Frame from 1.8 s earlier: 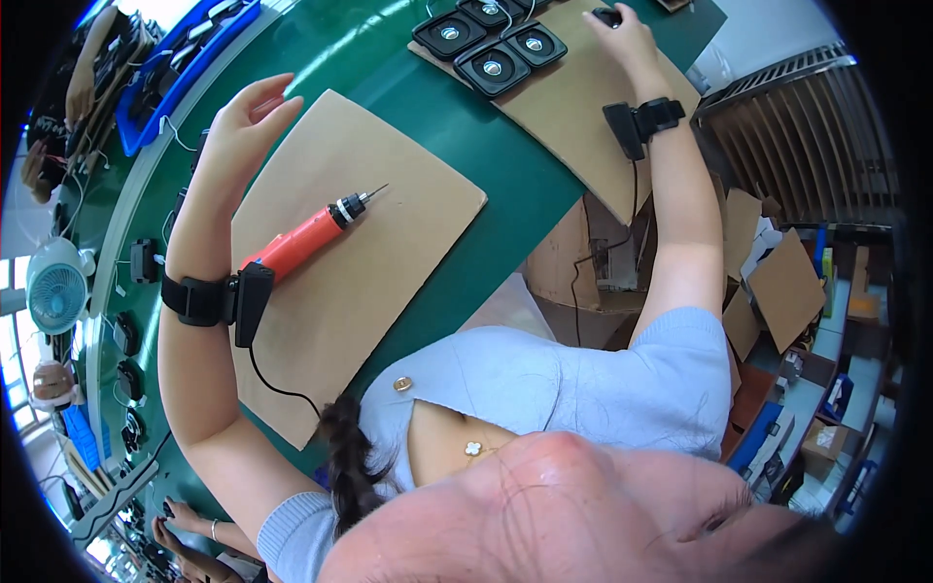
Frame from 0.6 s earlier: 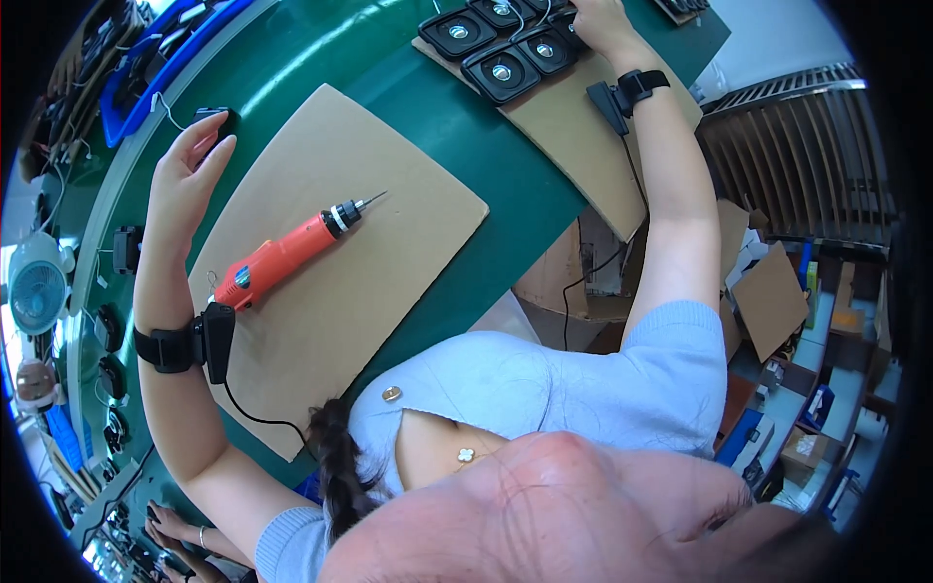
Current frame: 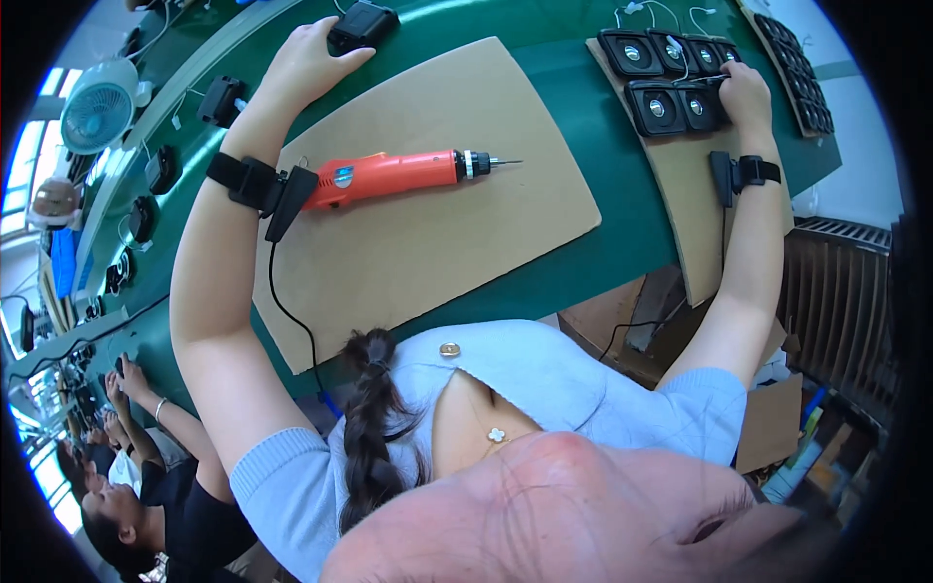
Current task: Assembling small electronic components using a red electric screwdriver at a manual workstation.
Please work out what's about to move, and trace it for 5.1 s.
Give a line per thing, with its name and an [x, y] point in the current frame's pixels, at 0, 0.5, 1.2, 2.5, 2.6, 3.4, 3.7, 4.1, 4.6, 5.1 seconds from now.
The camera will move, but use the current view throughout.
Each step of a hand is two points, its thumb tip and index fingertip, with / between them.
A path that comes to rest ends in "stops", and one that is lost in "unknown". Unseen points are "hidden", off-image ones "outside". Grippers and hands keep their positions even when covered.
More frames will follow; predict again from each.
red electric screwdriver: [397, 173] [397, 173] hidden [327, 140] [313, 152] [280, 187] [239, 210] [240, 236] [232, 253] [235, 229]
small black wired speaker: [363, 26] [366, 22] [344, 220] [356, 241] [357, 241] [361, 244] [360, 242] stops
left hand: [354, 51]/[324, 18] [372, 42]/[338, 3] [344, 266]/[316, 188] [368, 278]/[348, 235] [368, 278]/[349, 235] [375, 277]/[354, 235] [377, 278]/[356, 234] [377, 278]/[357, 235] [377, 277]/[357, 235] [379, 270]/[360, 230]
right hand: [726, 70]/[719, 61] [729, 77]/[724, 72] [392, 193]/[390, 155] [285, 153]/[287, 110] [282, 167]/[280, 126] [315, 200]/[279, 138] [266, 215]/[238, 173] [263, 227]/[229, 192] [260, 236]/[221, 203] [243, 229]/[224, 185]

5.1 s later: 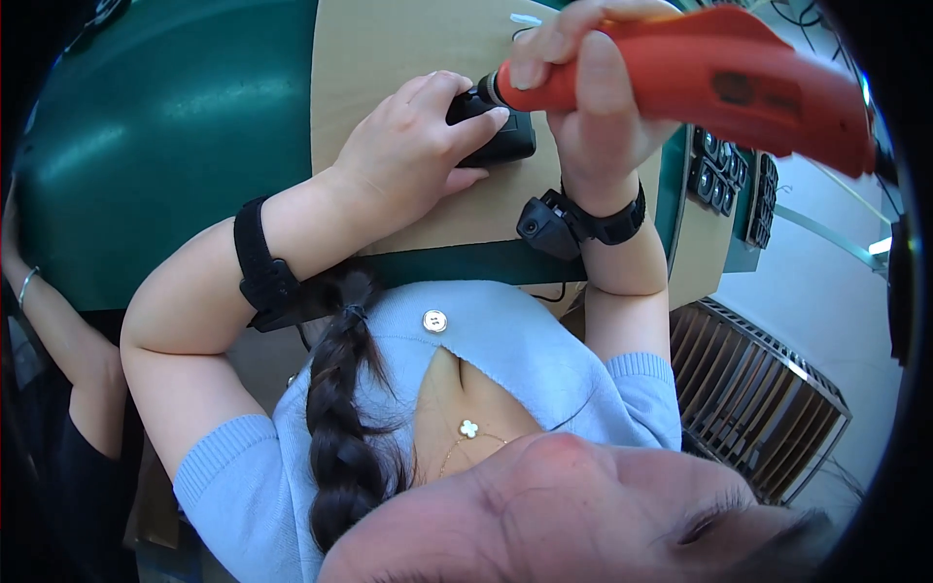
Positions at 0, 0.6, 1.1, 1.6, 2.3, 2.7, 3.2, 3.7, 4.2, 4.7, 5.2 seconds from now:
red electric screwdriver: [685, 79] [709, 178] [699, 171] [695, 184] [663, 176] [627, 67] [514, 83] [514, 83] [514, 83] [524, 96] [698, 117]
small black wired speaker: [488, 128] [483, 123] [478, 119] [490, 113] [490, 110] [498, 106] [650, 127] [739, 212] stops
small black wired speaker: outside outside outside outside outside outside outside [606, 1] outside [570, 54] [504, 108]
right hand: [613, 51]/outside [677, 161]/[693, 116] [623, 143]/[636, 107] [660, 175]/[682, 113] [550, 158]/[574, 110] [620, 70]/[628, 50] [709, 146]/[664, 77] [730, 198]/[743, 200] [758, 213]/[760, 207] [523, 111]/[542, 75] [721, 76]/[739, 56]

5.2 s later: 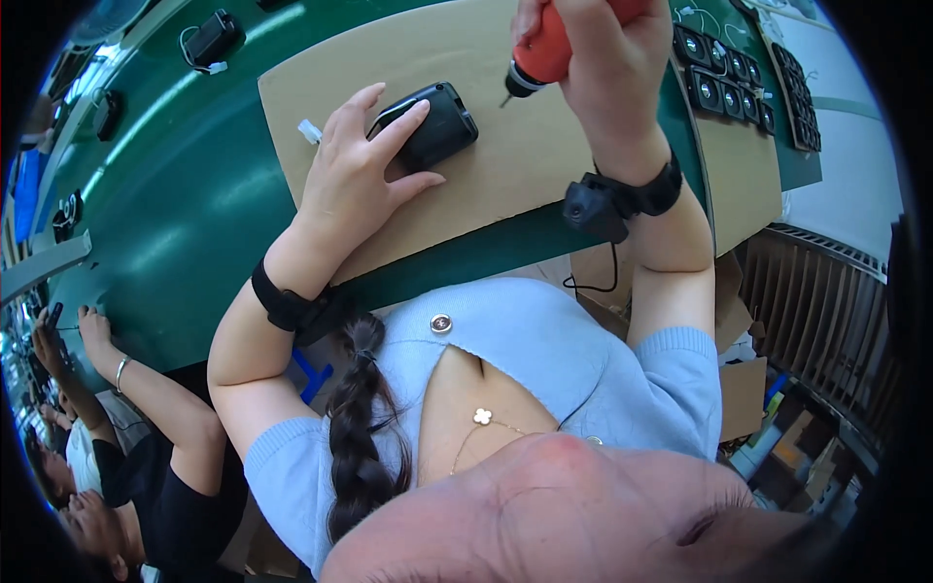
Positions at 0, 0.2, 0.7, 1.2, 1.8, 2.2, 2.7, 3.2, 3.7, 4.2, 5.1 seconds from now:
red electric screwdriver: [569, 29] [528, 27] [568, 21] [573, 4] [628, 21] outside outside [654, 6] [643, 28] [648, 39] [682, 86]
small black wired speaker: [427, 127] [438, 125] [441, 130] [432, 131] [451, 131] [459, 132] [461, 133] [455, 150] [462, 154] [461, 155] [467, 119]
left hand: [419, 166]/[422, 106] [435, 166]/[440, 106] [438, 171]/[445, 110] [429, 179]/[439, 116] [452, 172]/[462, 110] [462, 170]/[475, 110] [463, 173]/[473, 112] [455, 210]/[468, 141] [455, 216]/[472, 146] [459, 213]/[476, 141] [457, 161]/[468, 100]
right hand: outside outside [485, 4]/outside [486, 12]/outside [503, 21]/outside [461, 17]/outside [450, 72]/[468, 30] [615, 9]/outside [565, 51]/outside [543, 72]/[538, 4] [609, 88]/[623, 39]

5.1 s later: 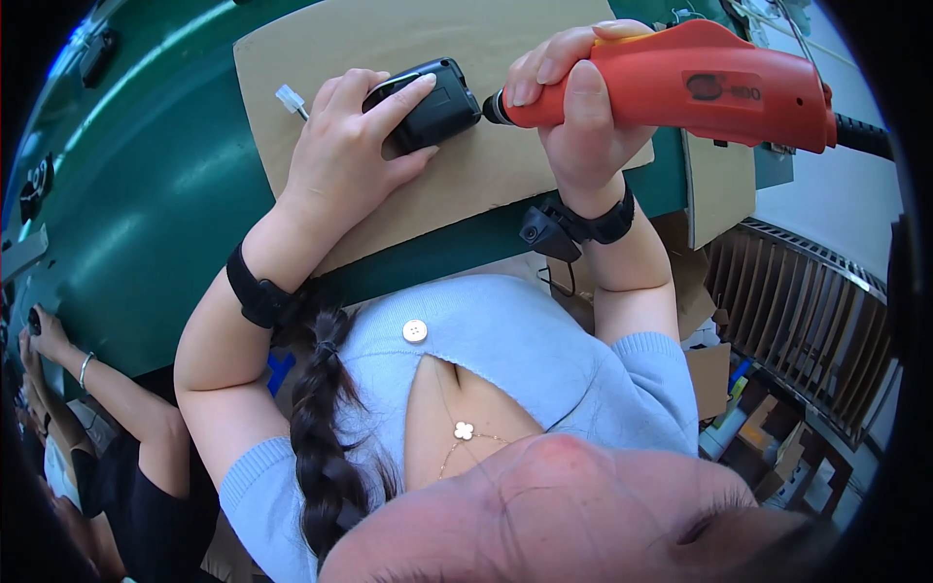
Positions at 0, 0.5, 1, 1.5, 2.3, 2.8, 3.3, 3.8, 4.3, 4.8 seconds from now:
red electric screwdriver: [663, 85] [637, 61] [625, 103] [609, 93] [596, 36] [456, 27] [451, 62] stops
small black wired speaker: [427, 105] [424, 105] [427, 103] [429, 95] [434, 100] [487, 105] [644, 152] [796, 164] [756, 135] [752, 127]
left hand: [415, 147]/[430, 84] [421, 144]/[433, 83] [432, 136]/[444, 76] [440, 129]/[451, 67] [444, 131]/[458, 63] [450, 152]/[451, 54] [520, 144]/[564, 58] outside outside outside
right hand: [583, 81]/[605, 31] [533, 83]/[549, 34] [536, 104]/[581, 26] [524, 104]/[542, 27] [468, 78]/[476, 8] [484, 50]/[487, 17] [612, 131]/[530, 65] [776, 133]/[799, 148] [746, 124]/[763, 136] [740, 119]/[757, 124]

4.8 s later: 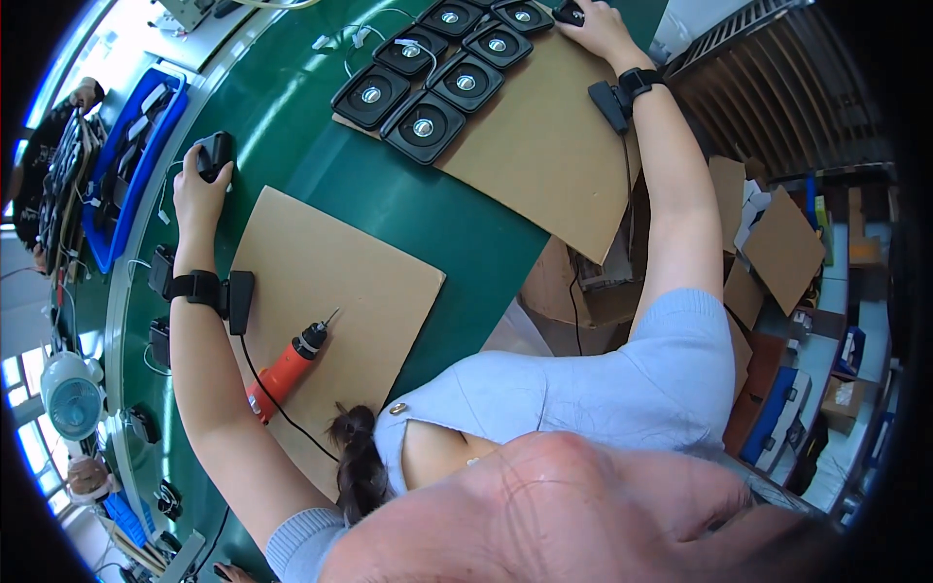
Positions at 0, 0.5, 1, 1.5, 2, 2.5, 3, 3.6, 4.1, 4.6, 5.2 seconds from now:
red electric screwdriver: [283, 373] [283, 373] [283, 373] [240, 287] [192, 368] [195, 394] [197, 434] [211, 438] [250, 456] stops
small black wired speaker: [523, 16] [514, 11] [512, 21] [510, 34] stops
small black wired speaker: [214, 154] [186, 160] [171, 365] [294, 401] [297, 376] [299, 377] [300, 382] [301, 375] stops
left hand: [226, 165]/[195, 146] [200, 172]/[167, 156] [203, 391]/[133, 358] [317, 421]/[272, 396] [323, 396]/[279, 373] [321, 397]/[280, 374] [323, 402]/[281, 379] [325, 395]/[285, 371] stops
right hand: [554, 17]/outside [507, 18]/outside [417, 62]/[398, 26] [276, 292]/[254, 269] [171, 351]/[158, 327] [190, 380]/[171, 354] [217, 420]/[191, 393] [222, 410]/[198, 376] [269, 422]/[236, 406] [269, 421]/[231, 404] [266, 423]/[240, 405]

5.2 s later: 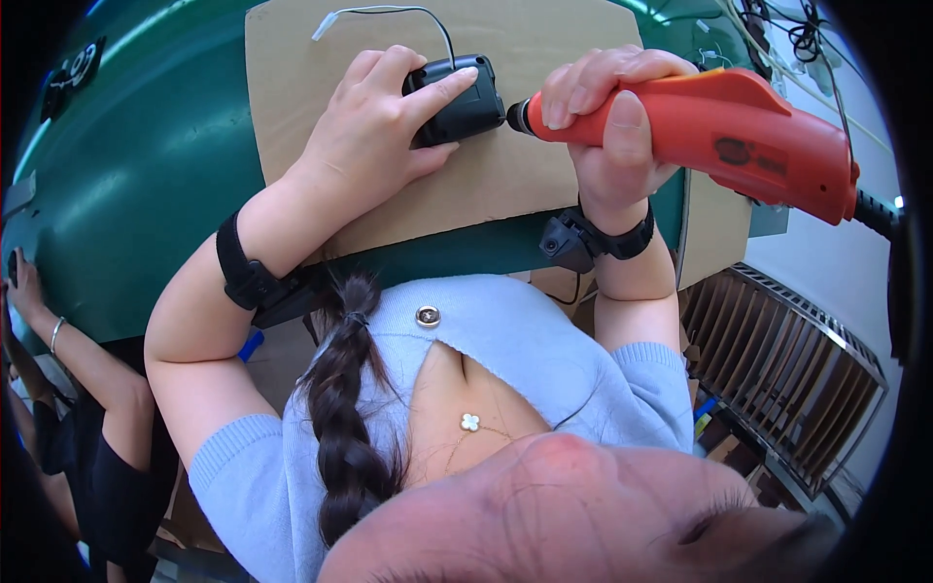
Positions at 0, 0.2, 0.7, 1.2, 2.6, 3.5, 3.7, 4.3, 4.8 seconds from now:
red electric screwdriver: [694, 121] [683, 112] [695, 86] [682, 107] [684, 14] outside [712, 14] [612, 49] [564, 72]
small black wired speaker: [455, 101] [454, 99] [476, 80] [481, 80] [500, 89] [504, 98] [498, 95] [565, 56] [740, 207]
left hand: [437, 136]/[472, 75] [438, 132]/[472, 74] [461, 111]/[494, 56] [468, 112]/[501, 53] [488, 126]/[518, 71] [491, 134]/[516, 80] [483, 134]/[508, 67] [525, 109]/[604, 3] [627, 37]/[667, 18]
right hand: [630, 112]/[629, 66] [603, 110]/[599, 68] [627, 79]/[627, 39] [625, 92]/[623, 42] outside outside outside [605, 58]/[581, 4] [736, 195]/[765, 203]

